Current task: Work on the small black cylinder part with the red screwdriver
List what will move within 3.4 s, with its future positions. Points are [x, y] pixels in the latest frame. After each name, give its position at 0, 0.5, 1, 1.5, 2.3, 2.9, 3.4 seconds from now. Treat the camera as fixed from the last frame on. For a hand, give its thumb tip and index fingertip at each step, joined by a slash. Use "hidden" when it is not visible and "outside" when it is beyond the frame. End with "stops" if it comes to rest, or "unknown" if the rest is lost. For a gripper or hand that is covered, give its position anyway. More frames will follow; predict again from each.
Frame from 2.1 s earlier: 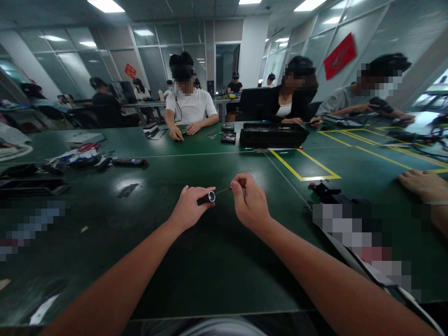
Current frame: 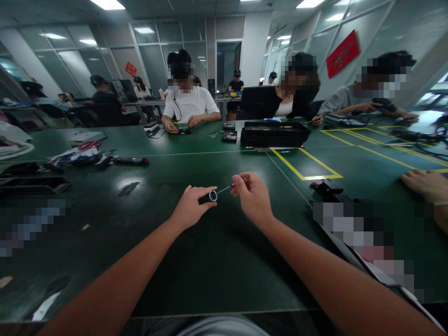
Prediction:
red screwdriver: [232, 186] [230, 187] [230, 189] [231, 190] [236, 182] stops
small black cylinder part: [209, 197] [207, 196] [207, 196] [208, 198] [205, 194] [227, 219] [226, 213]
small round metal insert: hidden hidden hidden hidden [234, 220] [234, 220] [223, 215]
left hand: [215, 203]/[217, 188] [213, 202]/[216, 189] [212, 202]/[216, 188] [213, 203]/[217, 189] [210, 199]/[212, 185] [235, 229]/[235, 213] [233, 221]/[231, 216]
right hand: [234, 176]/[233, 181] [232, 182]/[229, 184] [235, 180]/[228, 182] [235, 179]/[229, 180] [245, 172]/[242, 177] stops

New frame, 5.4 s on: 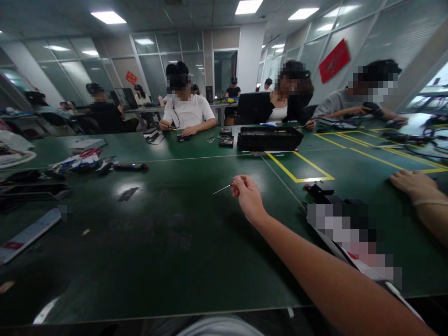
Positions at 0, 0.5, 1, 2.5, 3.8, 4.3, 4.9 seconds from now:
small black cylinder part: hidden hidden [57, 208] [205, 193] stops
right hand: [235, 176]/[232, 181] [235, 176]/[231, 181] [235, 175]/[233, 181] [230, 181]/[229, 184] [231, 178]/[231, 182] [231, 178]/[230, 182] [223, 186]/[228, 189]

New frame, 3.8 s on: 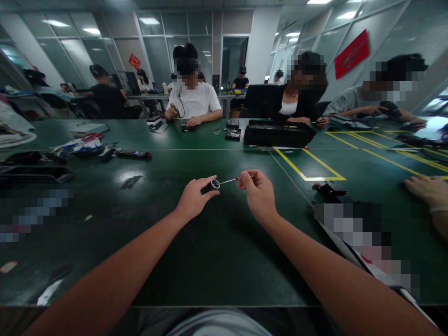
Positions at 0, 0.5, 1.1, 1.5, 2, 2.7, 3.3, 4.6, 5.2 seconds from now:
red screwdriver: [237, 179] [237, 180] [234, 184] [233, 185] [232, 188] [233, 184] [240, 180] [233, 187] [234, 186]
left hand: [218, 191]/[218, 176] [217, 191]/[218, 177] [218, 193]/[218, 183] [219, 193]/[219, 182] [217, 197]/[220, 183] [216, 195]/[218, 182] [220, 194]/[223, 181] [219, 197]/[222, 185] [219, 196]/[220, 183]
right hand: [242, 172]/[240, 176] [242, 172]/[240, 176] [233, 180]/[237, 183] [233, 181]/[232, 182] [232, 181]/[228, 185] [237, 180]/[234, 177] [251, 169]/[245, 174] [232, 180]/[232, 185] [234, 178]/[233, 184]

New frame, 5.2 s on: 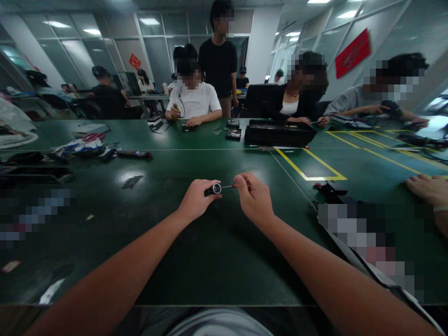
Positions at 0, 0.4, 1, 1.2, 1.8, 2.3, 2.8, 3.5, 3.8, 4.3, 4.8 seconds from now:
red screwdriver: [234, 186] [235, 185] [237, 184] [237, 183] [239, 181] [238, 182] [236, 186] [237, 184] [236, 181] [241, 180] [242, 174]
right hand: [235, 178]/[234, 183] [240, 177]/[234, 176] [240, 175]/[236, 176] [243, 175]/[240, 172] [250, 169]/[246, 176] [244, 175]/[241, 175] [240, 177]/[235, 174] [241, 175]/[237, 177] [241, 176]/[240, 175] [252, 169]/[248, 175] [249, 170]/[247, 169]

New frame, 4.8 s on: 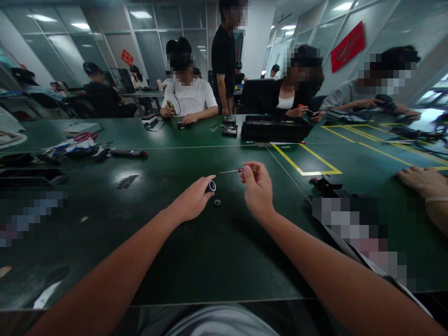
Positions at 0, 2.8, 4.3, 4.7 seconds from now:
red screwdriver: [239, 171] [235, 178] stops
right hand: [246, 167]/[244, 166] [238, 170]/[235, 174] stops

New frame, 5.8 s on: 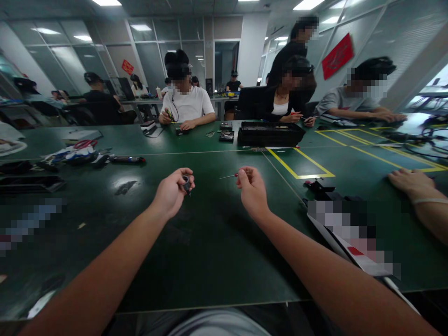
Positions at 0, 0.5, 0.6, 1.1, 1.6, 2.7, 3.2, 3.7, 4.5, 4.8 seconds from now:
red screwdriver: [236, 175] [236, 183] [236, 181] [229, 180] [228, 181] [229, 182] [227, 183] [230, 184] [229, 186] [230, 182]
small black cylinder part: [187, 184] [207, 189] [205, 190] [204, 189] [203, 188] [206, 191] stops
left hand: [185, 182]/[189, 173] [212, 194]/[213, 182] [211, 195]/[213, 183] [211, 194]/[211, 180] [209, 191]/[209, 179] [211, 195]/[213, 182] stops
right hand: [240, 171]/[238, 171] [239, 170]/[239, 178] [241, 170]/[239, 175] [233, 174]/[231, 178] [232, 175]/[232, 179] [228, 177]/[233, 185] [229, 180]/[227, 177] [234, 178]/[229, 176] [234, 177]/[229, 182] [235, 176]/[233, 174]

